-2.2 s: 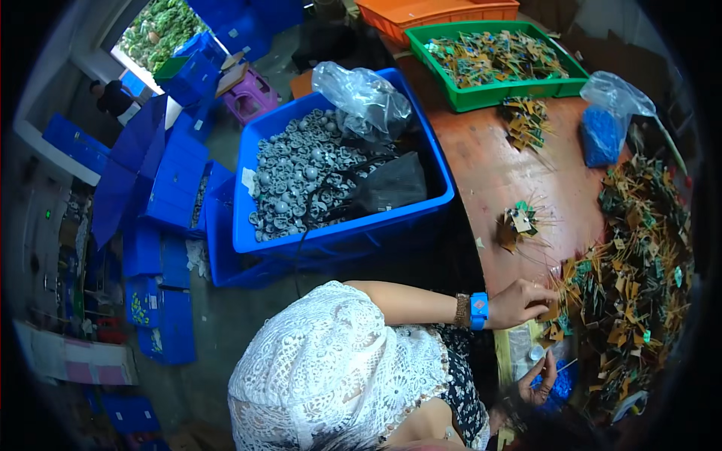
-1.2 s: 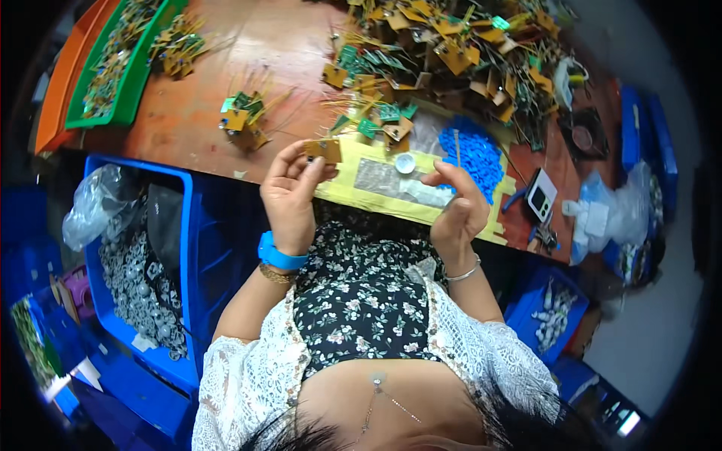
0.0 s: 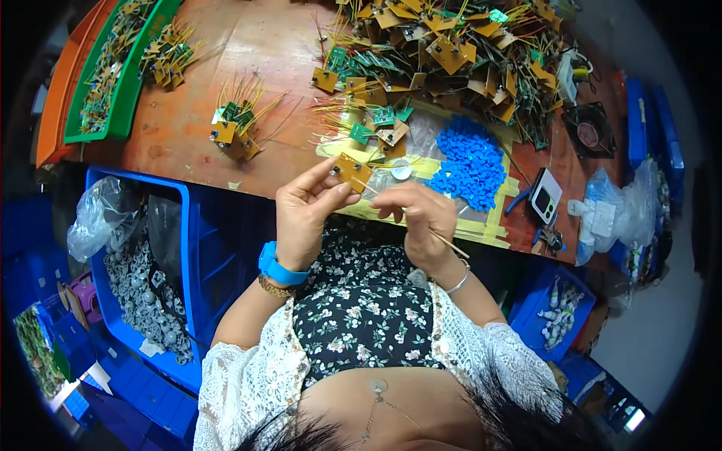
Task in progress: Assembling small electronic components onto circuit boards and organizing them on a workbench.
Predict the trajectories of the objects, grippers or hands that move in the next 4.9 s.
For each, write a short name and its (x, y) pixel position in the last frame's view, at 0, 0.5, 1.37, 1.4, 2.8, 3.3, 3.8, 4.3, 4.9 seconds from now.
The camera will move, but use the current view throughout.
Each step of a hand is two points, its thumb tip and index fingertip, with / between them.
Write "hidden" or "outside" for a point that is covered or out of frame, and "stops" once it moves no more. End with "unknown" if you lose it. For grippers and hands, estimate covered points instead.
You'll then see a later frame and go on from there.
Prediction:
thin wooden stick: (412, 216) (399, 221) (447, 194) (446, 191) (398, 201) (396, 201) (390, 219) (345, 200) (351, 225)
brown circuit board with wires: (351, 173) (353, 172) (325, 166) (326, 166) (362, 186) (361, 188) (348, 181) (230, 134) hidden
small blue plastic cap: hidden hidden (427, 183) (428, 182) (360, 176) (358, 178) hidden hidden hidden
left hand: (346, 185)/(341, 158) (345, 189)/(341, 160) (320, 180)/(316, 153) (321, 180)/(317, 153) (360, 193)/(364, 165) (361, 192)/(366, 167) (333, 173)/(344, 159) (218, 132)/(220, 127) (281, 141)/(224, 107)
right hand: (421, 209)/(381, 205) (382, 202)/(362, 196) (428, 190)/(434, 177) (428, 188)/(434, 175) (373, 180)/(372, 170) (371, 181)/(372, 172) (364, 182)/(360, 171) (332, 191)/(323, 183) (333, 191)/(324, 181)

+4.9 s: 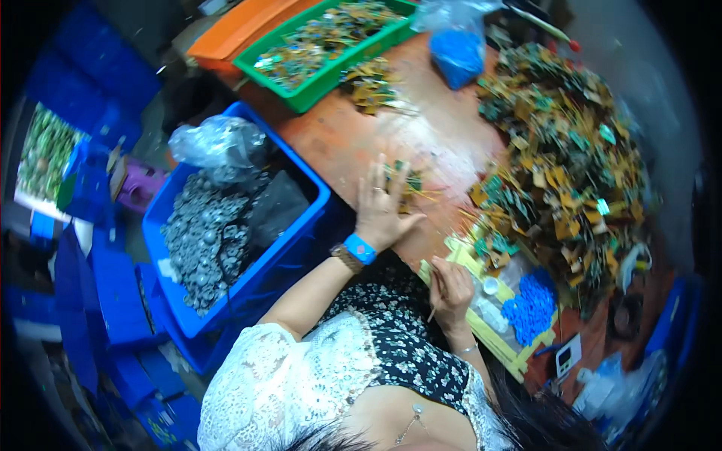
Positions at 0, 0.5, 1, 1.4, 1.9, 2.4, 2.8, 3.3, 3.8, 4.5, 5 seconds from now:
small stack of wired circuit boards: (399, 186) (407, 184) (417, 175) (399, 108) (380, 86) (383, 95) stops
left hand: (423, 213)/(408, 162) (423, 207)/(413, 169) (427, 198)/(429, 159) (420, 125)/(411, 95) (415, 118)/(392, 78) (295, 268)/(572, 230) (278, 330)/(542, 386) (353, 124)/(393, 125) (392, 153)/(362, 130) (354, 159)/(322, 129) (113, 308)/(99, 321)
right hand: (437, 271)/(439, 261) (439, 271)/(441, 262) (438, 271)/(440, 261) (435, 273)/(438, 263) (434, 272)/(437, 263) (436, 271)/(440, 263) (438, 270)/(441, 261) (436, 267)/(438, 257) (434, 266)/(440, 251) (433, 267)/(440, 243) (433, 268)/(444, 242)

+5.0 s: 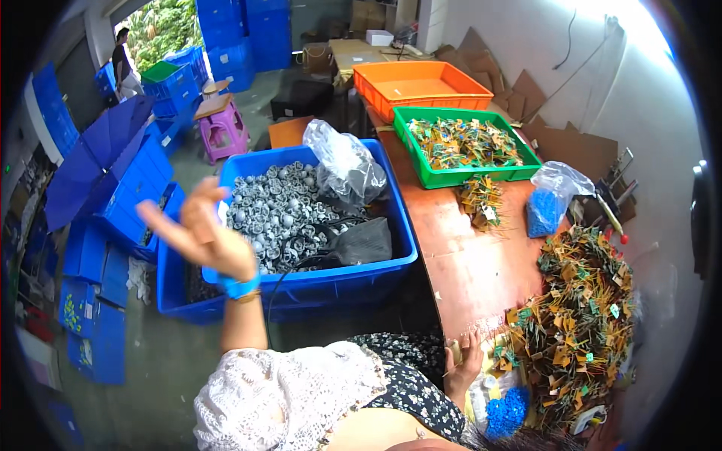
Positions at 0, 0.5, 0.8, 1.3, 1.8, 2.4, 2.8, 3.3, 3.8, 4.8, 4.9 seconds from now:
thin wooden stick: hidden hidden hidden (501, 406) (506, 411) (488, 413) hidden hidden hidden (492, 409) (490, 412)
brown circuit board with wires: (511, 312) (511, 312) (511, 312) (511, 312) (499, 300) (511, 300) (487, 279) (386, 174) (452, 266) (486, 342) (485, 344)
left hand: (213, 204)/(175, 199) (421, 343)/(441, 332) (434, 309)/(445, 288) (502, 316)/(512, 302) (494, 305)/(502, 295) (513, 295)/(516, 292) (489, 277)/(492, 273) (381, 175)/(387, 170) (452, 261)/(454, 258) (486, 334)/(491, 332) (485, 337)/(491, 334)
right hand: (452, 350)/(474, 333) (452, 349)/(472, 333) (455, 352)/(475, 338) (492, 392)/(519, 386) (511, 401)/(515, 391) (505, 390)/(507, 380) (502, 399)/(500, 386) (498, 376)/(496, 362) (497, 376)/(498, 363) (505, 395)/(488, 391) (504, 393)/(487, 390)

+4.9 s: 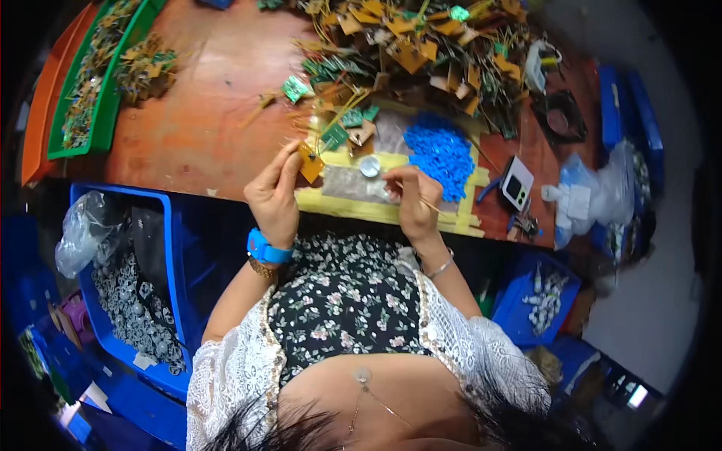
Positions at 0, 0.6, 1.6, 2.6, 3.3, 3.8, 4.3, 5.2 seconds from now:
thin wooden stick: (420, 200) (419, 197) (430, 238) (416, 164) (395, 192) (395, 191) (401, 183) (434, 215)
brown circuit board with wires: (309, 163) (335, 164) (341, 166) (343, 164) (358, 174) (361, 178) (230, 149) hidden
small blue plastic cap: hidden hidden hidden hidden (360, 170) (358, 170) (301, 159) (192, 145)
left hand: (299, 157)/(304, 141) (332, 177)/(326, 145) (337, 181)/(332, 149) (340, 179)/(336, 147) (359, 187)/(359, 155) (364, 190)/(365, 160) (217, 145)/(221, 133) (250, 98)/(253, 87)
right hand: (408, 169)/(388, 178) (421, 179)/(391, 184) (394, 190)/(392, 180) (408, 161)/(408, 157) (371, 173)/(372, 164) (373, 174)/(375, 167) (374, 169)/(374, 154) (422, 178)/(399, 158)

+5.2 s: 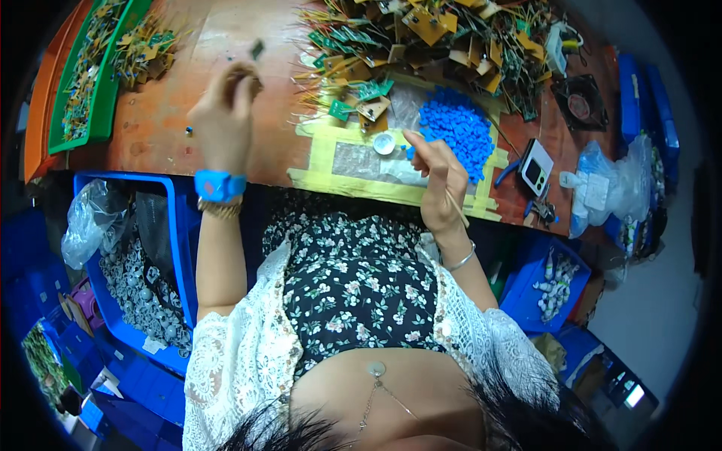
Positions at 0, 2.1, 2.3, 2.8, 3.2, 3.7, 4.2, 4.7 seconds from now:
thin wooden stick: (449, 197) (426, 162) (430, 157) (413, 167) (407, 164) (405, 168) (413, 167) (432, 166)
brown circuit board with wires: (241, 81) (352, 146) (357, 150) (367, 151) (371, 160) (371, 164) (278, 140) (204, 129)
small blue plastic cap: hidden (405, 148) (414, 148) (371, 149) (370, 152) (368, 152) (281, 138) (197, 131)
left hand: (248, 78)/(251, 65) (344, 161)/(340, 130) (352, 163)/(348, 132) (365, 163)/(365, 131) (369, 168)/(370, 138) (369, 169)/(373, 141) (264, 136)/(270, 123) (378, 126)/(366, 108)
right hand: (436, 158)/(411, 136) (411, 152)/(413, 142) (406, 150)/(409, 142) (381, 156)/(381, 144) (384, 155)/(381, 146) (383, 157)/(383, 149) (379, 152)/(380, 134) (405, 149)/(408, 136)

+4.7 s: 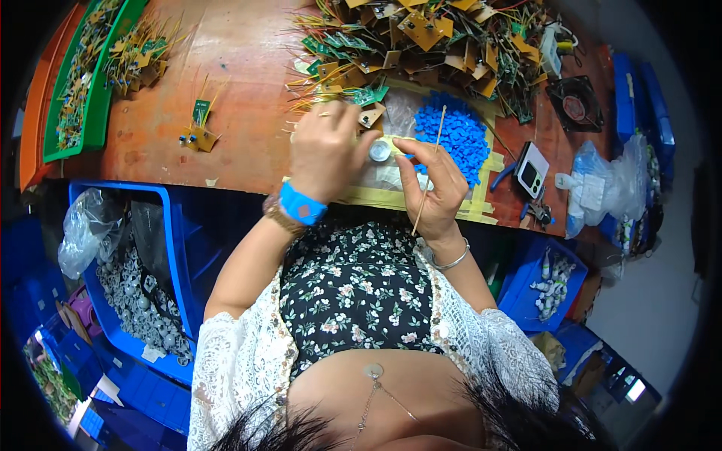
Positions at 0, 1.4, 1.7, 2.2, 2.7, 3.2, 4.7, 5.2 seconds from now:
thin wooden stick: (429, 171) (426, 186) (415, 198) (397, 197) (433, 156) (425, 152) (400, 174) (393, 189)
brown circuit board with wires: (370, 116) (331, 154) (352, 158) (358, 158) (355, 157) (359, 162) (364, 173) (358, 181)
small blue plastic cap: hidden hidden hidden hidden hidden (419, 150) (360, 161) hidden
left hand: (374, 132)/(362, 113) (320, 145)/(322, 131) (348, 168)/(345, 139) (349, 169)/(346, 140) (349, 169)/(346, 140) (356, 172)/(354, 142) (359, 172)/(364, 149) (355, 164)/(362, 152)
right hand: (402, 155)/(404, 142) (415, 160)/(398, 168) (406, 174)/(373, 179) (380, 186)/(369, 178) (419, 148)/(422, 140) (412, 148)/(413, 141) (374, 164)/(377, 158) (368, 167)/(370, 163)

